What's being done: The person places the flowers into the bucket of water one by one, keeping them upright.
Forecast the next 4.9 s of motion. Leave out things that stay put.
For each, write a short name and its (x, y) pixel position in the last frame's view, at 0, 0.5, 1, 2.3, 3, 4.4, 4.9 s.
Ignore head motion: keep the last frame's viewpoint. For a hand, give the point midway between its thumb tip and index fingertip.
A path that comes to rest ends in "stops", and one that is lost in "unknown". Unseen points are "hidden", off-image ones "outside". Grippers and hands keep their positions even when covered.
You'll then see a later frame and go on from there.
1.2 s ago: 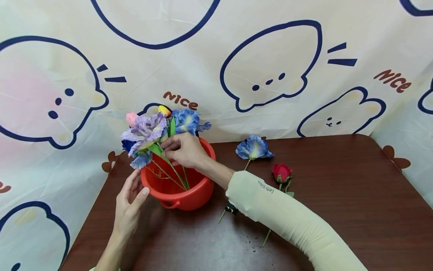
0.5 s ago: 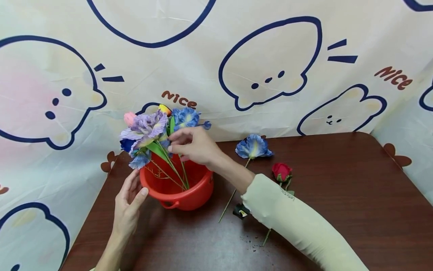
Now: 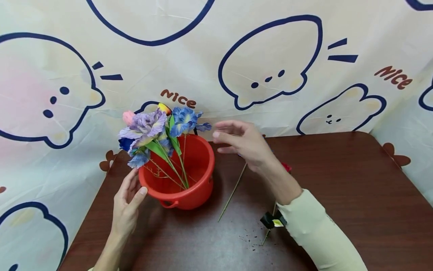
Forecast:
red rose with green stem: (287, 169) (287, 169) (287, 169) (280, 175) (274, 173) (269, 147) (257, 135)
right hand: (210, 131) (255, 140) (278, 158) (277, 187) (271, 191) (262, 169) (251, 158)

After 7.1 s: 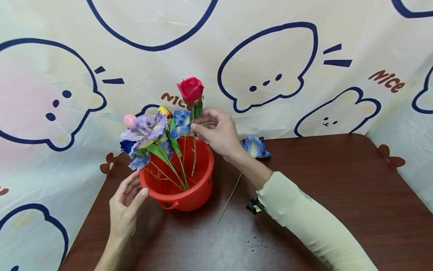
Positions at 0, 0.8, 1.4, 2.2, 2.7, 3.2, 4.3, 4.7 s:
red rose with green stem: (192, 98) (176, 117) (168, 124) (165, 128) (168, 135) (173, 144) stops
right hand: (188, 122) (178, 135) (170, 145) (167, 144) (171, 148) (188, 139) (239, 137) (248, 144)

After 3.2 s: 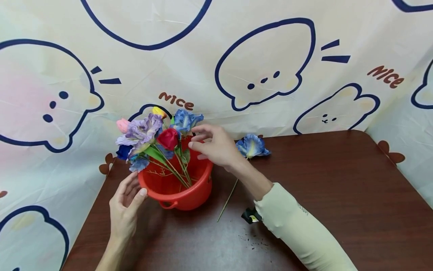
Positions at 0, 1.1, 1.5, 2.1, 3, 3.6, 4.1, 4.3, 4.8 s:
blue iris with long stem: (250, 151) (250, 151) (250, 151) (250, 151) (248, 151) (245, 148) (250, 128) (248, 121) (243, 103)
right hand: (186, 138) (237, 135) (247, 142) (249, 153) (242, 162) (237, 161) (240, 145) (238, 139) (232, 126)

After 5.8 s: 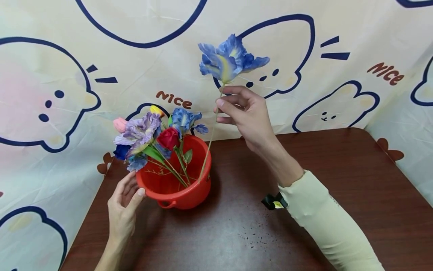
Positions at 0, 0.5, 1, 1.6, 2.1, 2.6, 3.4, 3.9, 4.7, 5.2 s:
blue iris with long stem: (227, 70) (210, 83) (195, 93) (184, 102) (182, 108) (179, 114) (179, 116) (185, 117) (189, 117) (189, 117)
right hand: (215, 97) (201, 106) (191, 114) (183, 122) (181, 128) (177, 133) (179, 137) (187, 137) (214, 141) (242, 152)

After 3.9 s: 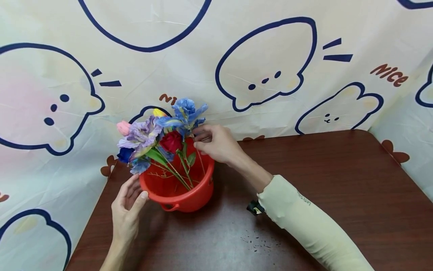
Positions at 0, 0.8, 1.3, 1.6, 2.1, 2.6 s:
right hand: (190, 139) (216, 144) (245, 154) (266, 160) (304, 168) (329, 174)

